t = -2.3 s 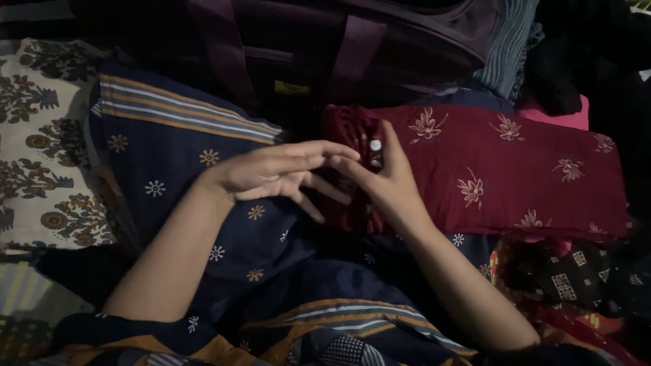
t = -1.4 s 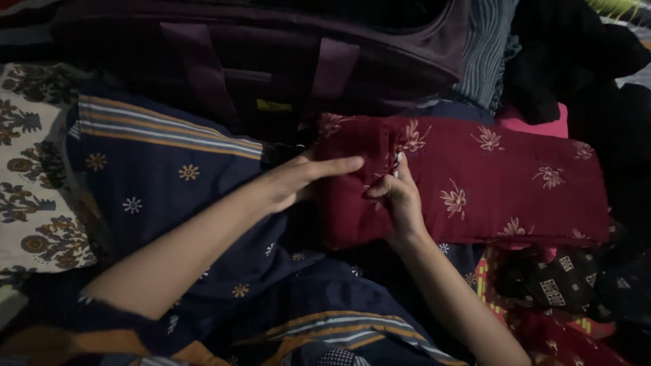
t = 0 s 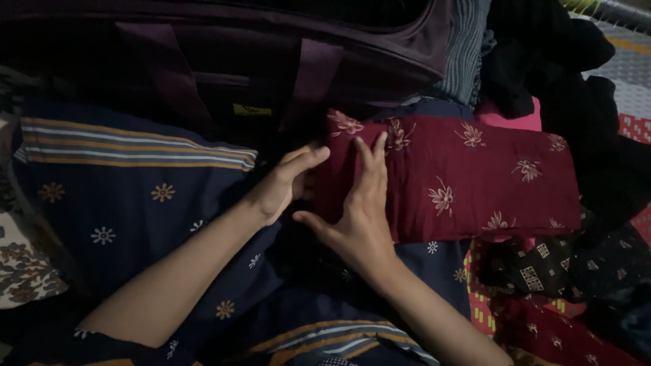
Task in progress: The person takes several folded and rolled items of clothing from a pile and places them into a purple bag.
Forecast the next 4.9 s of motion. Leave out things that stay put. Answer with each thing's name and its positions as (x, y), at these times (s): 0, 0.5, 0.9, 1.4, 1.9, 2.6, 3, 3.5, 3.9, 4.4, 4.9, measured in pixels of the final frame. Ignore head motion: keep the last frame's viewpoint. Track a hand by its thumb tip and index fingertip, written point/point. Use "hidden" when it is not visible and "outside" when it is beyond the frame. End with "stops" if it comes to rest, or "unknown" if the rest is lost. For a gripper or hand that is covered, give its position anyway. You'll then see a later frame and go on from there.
maroon floral garment: (442, 181) (462, 180) (469, 175) (503, 177) (513, 178) (460, 191) (439, 186) (477, 196) (503, 228) (440, 206) (445, 175)
left hand: (320, 154)/(333, 149) (350, 170)/(368, 139) (349, 168)/(423, 151) (420, 174)/(441, 153) (407, 177)/(450, 158) (423, 188)/(410, 158) (426, 183)/(394, 156) (452, 204)/(417, 144) (445, 155)/(477, 160) (371, 141)/(433, 147) (368, 142)/(429, 143)
right hand: (298, 215)/(358, 140) (411, 182)/(424, 129) (444, 184)/(459, 156) (423, 195)/(466, 144) (411, 200)/(471, 144) (476, 223)/(481, 164) (459, 210)/(463, 170) (481, 187)/(480, 170) (511, 194)/(493, 186) (479, 177)/(497, 157) (403, 219)/(476, 144)

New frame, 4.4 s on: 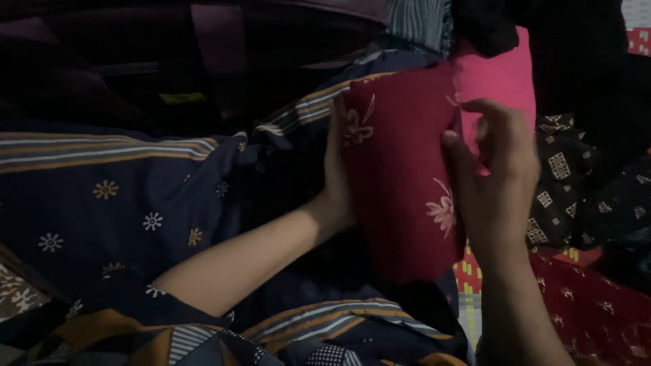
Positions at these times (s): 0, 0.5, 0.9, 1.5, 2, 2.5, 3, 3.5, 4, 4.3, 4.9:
maroon floral garment: (402, 173) (399, 138) (479, 139) (483, 151) (607, 137) (374, 13) outside outside outside outside outside
left hand: (328, 111)/(401, 110) (323, 112)/(396, 106) (353, 108)/(407, 101) (387, 123)/(425, 112) outside unknown
right hand: (446, 136)/(464, 110) (364, 192)/(433, 97) (510, 136)/(495, 133) (513, 156)/(490, 149) (434, 136)/(436, 127) (363, 38)/(403, 7) outside outside outside outside (411, 50)/(434, 41)

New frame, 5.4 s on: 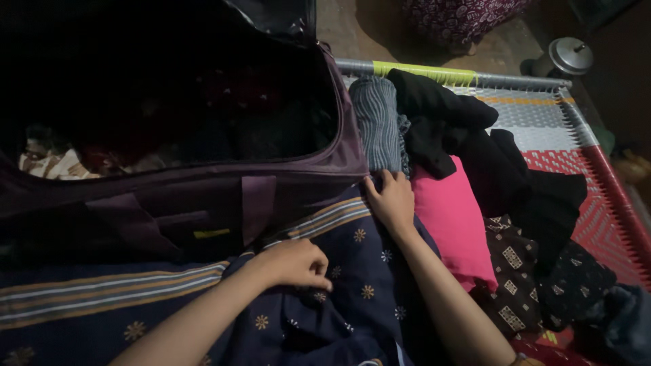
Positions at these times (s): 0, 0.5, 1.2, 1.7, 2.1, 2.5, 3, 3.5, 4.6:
right hand: (366, 179)/(381, 173) (364, 178)/(377, 172) (365, 177)/(378, 172) (364, 176)/(379, 170) (365, 176)/(378, 172) (363, 176)/(378, 172) (366, 176)/(380, 169) (369, 175)/(387, 160) (361, 137)/(383, 132)

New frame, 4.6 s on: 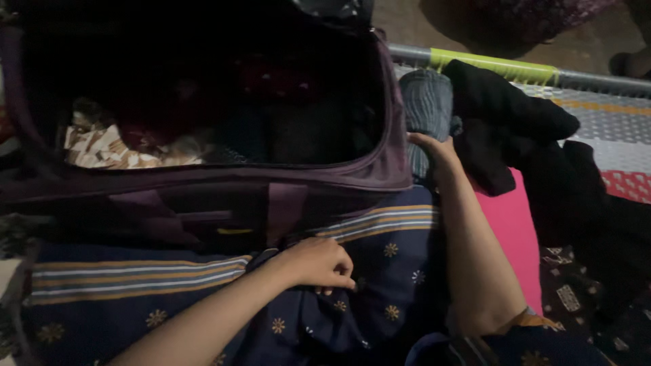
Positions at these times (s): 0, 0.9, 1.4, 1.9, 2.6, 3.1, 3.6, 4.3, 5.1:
blue-grey striped garment: (426, 117) (594, 141) (443, 287) (414, 294) (396, 315) (399, 325) (390, 330) (388, 332) (401, 325)
left hand: (353, 286)/(336, 287) (355, 288)/(341, 281) (373, 247)/(386, 249) (344, 246)/(358, 238) (338, 244)/(353, 239) (335, 267)/(347, 247) (342, 294)/(350, 255) (346, 291)/(352, 248) (349, 282)/(354, 244)
right hand: (412, 136)/(436, 131) outside (446, 344)/(473, 270) (410, 334)/(417, 282) outside/(402, 315) outside/(388, 280) (351, 348)/(350, 309) (349, 313)/(355, 289) outside/(360, 291)

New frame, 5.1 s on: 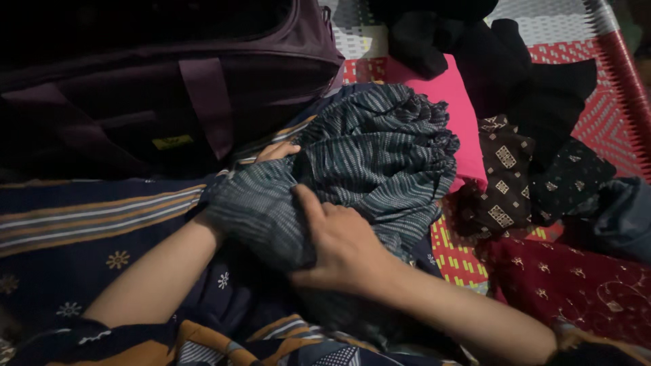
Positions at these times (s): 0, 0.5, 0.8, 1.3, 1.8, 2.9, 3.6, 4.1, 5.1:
blue-grey striped garment: (336, 198) (366, 194) (375, 195) (359, 185) (372, 183) (400, 177) (331, 121) (373, 139) (419, 91)
left hand: (295, 184)/(298, 147) (260, 119)/(316, 130) (302, 173)/(327, 164) (318, 176)/(325, 160) (316, 168)/(329, 150) (327, 192)/(345, 150) (223, 90)/(310, 88) (256, 115)/(315, 113) (183, 107)/(164, 119)
right hand: (295, 282)/(301, 183) (390, 212)/(374, 171) (397, 195)/(382, 176) (352, 209)/(379, 137) (373, 189)/(396, 120) (387, 192)/(439, 113) (332, 203)/(417, 29) (394, 187)/(421, 150) (425, 105)/(432, 98)

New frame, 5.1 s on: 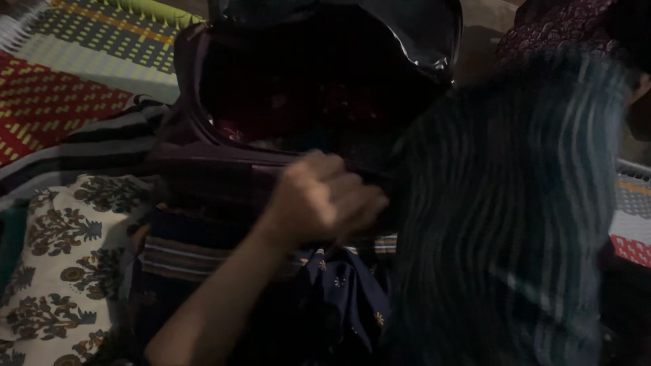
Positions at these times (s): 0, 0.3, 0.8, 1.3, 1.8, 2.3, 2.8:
blue-grey striped garment: (509, 219) (429, 134) (314, 132) (259, 129) (241, 118) (245, 126) (226, 111)
left hand: (382, 197)/(361, 200) (200, 72)/(178, 60) (203, 104)/(178, 89) (194, 95)/(182, 91) (189, 91)/(175, 91) (192, 91)/(181, 87) (188, 89)/(182, 95)
right hand: (523, 232)/(512, 224) (465, 99)/(477, 122) (312, 77)/(303, 90) (244, 77)/(262, 98) (268, 152)/(246, 101) (240, 179)/(246, 179) (256, 156)/(241, 149)

